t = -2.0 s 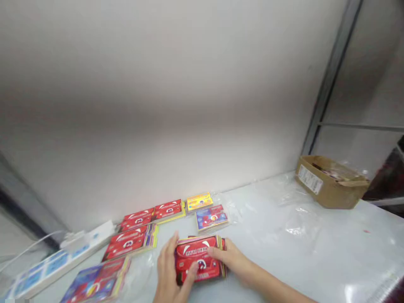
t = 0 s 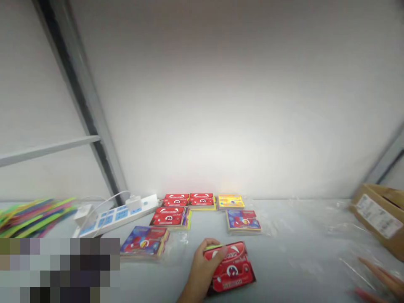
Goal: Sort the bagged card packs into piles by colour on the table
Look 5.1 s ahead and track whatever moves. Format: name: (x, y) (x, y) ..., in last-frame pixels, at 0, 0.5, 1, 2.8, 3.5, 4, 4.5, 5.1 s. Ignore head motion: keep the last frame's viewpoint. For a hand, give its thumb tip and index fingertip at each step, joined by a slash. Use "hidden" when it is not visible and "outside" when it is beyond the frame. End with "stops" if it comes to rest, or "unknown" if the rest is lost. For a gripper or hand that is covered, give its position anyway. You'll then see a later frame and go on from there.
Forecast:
stack of colourful cards: (230, 268) (234, 266) (265, 262) stops
clear plastic bag: hidden hidden (335, 266) (234, 250) (228, 236) (226, 233) (221, 260) (217, 258)
left hand: (226, 246)/(218, 247) (230, 247)/(220, 244) (225, 243)/(214, 230) (212, 237)/(219, 235) (201, 226)/(196, 236) (198, 224)/(187, 226) (218, 301)/(212, 231) (211, 295)/(207, 236)

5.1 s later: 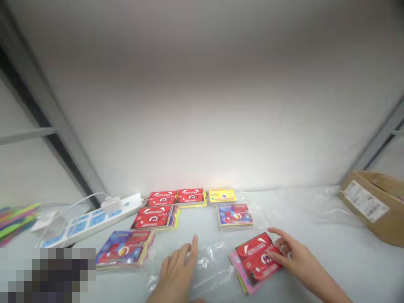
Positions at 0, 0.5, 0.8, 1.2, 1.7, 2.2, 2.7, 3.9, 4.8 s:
clear plastic bag: (202, 268) (202, 269) (203, 261) (204, 261) (205, 259) (208, 252) (207, 257) (210, 261) (218, 264)
red card: (259, 258) (266, 251) (247, 240) (238, 235) (223, 254) (222, 241) (214, 256) (219, 262) hidden
purple card: hidden (261, 259) (261, 259) (261, 259) (261, 259) (259, 257) (266, 248) (261, 246) (227, 264)
left hand: outside/(195, 239) (203, 294)/(200, 239) (209, 288)/(205, 232) (205, 285)/(207, 231) (205, 276)/(210, 228) (207, 262)/(200, 225) (207, 265)/(207, 226) (209, 280)/(214, 230) (216, 288)/(218, 234)
right hand: (269, 251)/(266, 232) (278, 230)/(273, 222) (260, 216)/(256, 212) (256, 222)/(249, 220) (249, 239)/(239, 230) (265, 243)/(258, 222) (270, 230)/(266, 233) (269, 224)/(264, 220) (251, 245)/(244, 236)

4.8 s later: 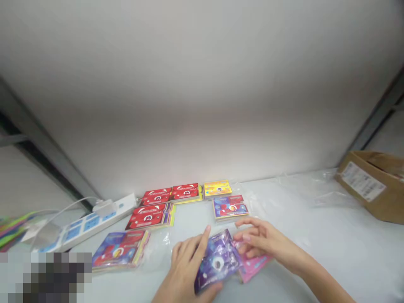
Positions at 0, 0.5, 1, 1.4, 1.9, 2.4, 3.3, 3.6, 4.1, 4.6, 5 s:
clear plastic bag: (211, 258) (208, 255) (206, 258) (206, 258) (210, 257) (211, 263) (214, 262) (217, 263) (213, 255) (206, 249) (206, 255)
purple card: (217, 260) (211, 257) (207, 261) (206, 262) (211, 259) hidden hidden hidden hidden hidden hidden
pink card: (254, 263) (253, 252) (255, 251) (266, 241) (248, 237) (217, 264) (211, 267) (214, 270) (207, 263) (205, 250) (208, 256)
pink card: hidden hidden hidden (256, 258) (256, 258) (256, 258) (256, 258) (256, 258) (256, 258) (255, 250) (263, 224)
left hand: (211, 281)/(210, 229) (209, 275)/(204, 227) (207, 276)/(205, 228) (204, 276)/(203, 226) (208, 278)/(210, 229) (215, 287)/(215, 232) (212, 267)/(201, 223) (219, 297)/(205, 232) (209, 277)/(198, 223) (201, 267)/(199, 222) (205, 275)/(201, 224)
right hand: (243, 238)/(237, 228) (260, 235)/(256, 219) (263, 232)/(258, 225) (274, 220)/(262, 210) (257, 221)/(250, 221) (233, 256)/(224, 249) (239, 248)/(248, 251) (240, 247)/(246, 259) (246, 235)/(241, 247) (259, 238)/(258, 228) (275, 210)/(276, 224)

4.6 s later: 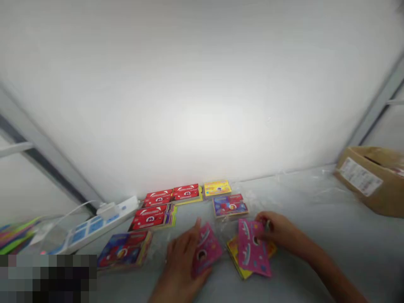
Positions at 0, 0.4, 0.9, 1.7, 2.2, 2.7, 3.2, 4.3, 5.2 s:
clear plastic bag: (207, 248) (207, 254) (207, 259) (214, 259) (216, 262) (212, 260) (212, 258) (217, 268) (218, 273)
pink card: (206, 249) (209, 255) (209, 265) hidden hidden hidden hidden hidden hidden
pink card: (253, 247) (259, 221) (227, 236) (220, 257) (219, 261) (211, 261) (213, 258) (219, 268) (218, 276)
yellow card: hidden (251, 256) (251, 256) (251, 256) (251, 256) (251, 250) (257, 246) (258, 249) (264, 250)
left hand: (202, 266)/(199, 223) (207, 274)/(202, 224) (211, 280)/(205, 226) (216, 288)/(212, 229) (218, 294)/(216, 232) (214, 287)/(208, 227) (212, 284)/(207, 227) (220, 302)/(218, 233) outside/(219, 239)
right hand: (259, 236)/(258, 227) (272, 208)/(274, 222) (246, 222)/(250, 243) (242, 244)/(236, 249) (244, 248)/(232, 251) (262, 247)/(251, 224) (265, 238)/(267, 231) (254, 222)/(253, 222) (260, 222)/(260, 228)

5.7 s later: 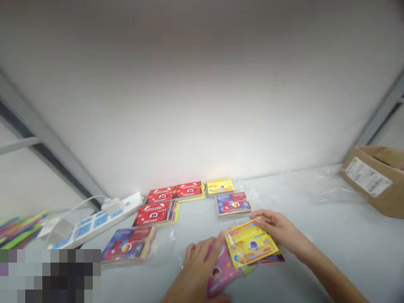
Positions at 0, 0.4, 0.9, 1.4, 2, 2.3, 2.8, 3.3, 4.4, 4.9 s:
clear plastic bag: (219, 269) (218, 268) (222, 268) (218, 258) (212, 256) (214, 257) (212, 255) (212, 257) (222, 256) (219, 264)
yellow card: (252, 243) (252, 253) (229, 270) (220, 258) (212, 257) (214, 259) (213, 256) (214, 261) hidden hidden
yellow card: (246, 229) (246, 229) (246, 229) (257, 240) (260, 220) (261, 220) (259, 241) (249, 237) (225, 256) (216, 269)
left hand: outside/(224, 236) outside/(220, 233) (220, 301)/(224, 234) (213, 284)/(215, 226) (207, 277)/(210, 224) (208, 280)/(213, 227) (206, 271)/(213, 225) (212, 280)/(214, 228) (218, 289)/(219, 228) (224, 294)/(222, 233)
right hand: (252, 221)/(250, 222) (254, 227)/(258, 231) (249, 255)/(235, 242) (263, 233)/(259, 220) (272, 208)/(273, 211) (271, 204)/(270, 208) (261, 217)/(262, 220) (254, 217)/(250, 218) (246, 229)/(240, 228) (245, 239)/(233, 226)

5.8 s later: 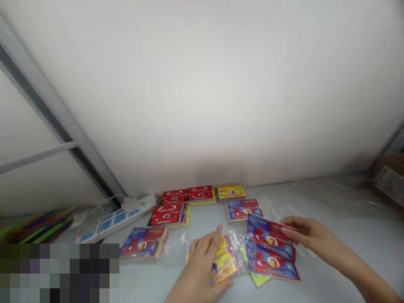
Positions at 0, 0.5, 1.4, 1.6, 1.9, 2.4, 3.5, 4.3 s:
clear plastic bag: (222, 258) (224, 259) (228, 270) (233, 268) (236, 274) (223, 254) (224, 255) (226, 260)
yellow card: (223, 261) (224, 262) (225, 276) hidden hidden hidden hidden hidden
blue and red card: (270, 235) (274, 242) (263, 265) (244, 269) (243, 279) (226, 255) (231, 260) (234, 263)
blue and red card: (273, 263) (273, 263) (273, 263) (273, 263) (273, 263) (271, 256) (265, 247) (263, 251)
left hand: (224, 284)/(222, 229) (227, 288)/(224, 230) (233, 302)/(231, 237) (232, 299)/(231, 236) (234, 300)/(235, 238) (221, 276)/(219, 225) (225, 281)/(221, 226) (232, 289)/(226, 230)
right hand: (281, 230)/(280, 234) (277, 223)/(272, 227) (263, 242)/(260, 246) (262, 250)/(250, 232) (262, 273)/(241, 247) (275, 245)/(270, 233) (270, 223)/(274, 228) (268, 227)/(269, 233)

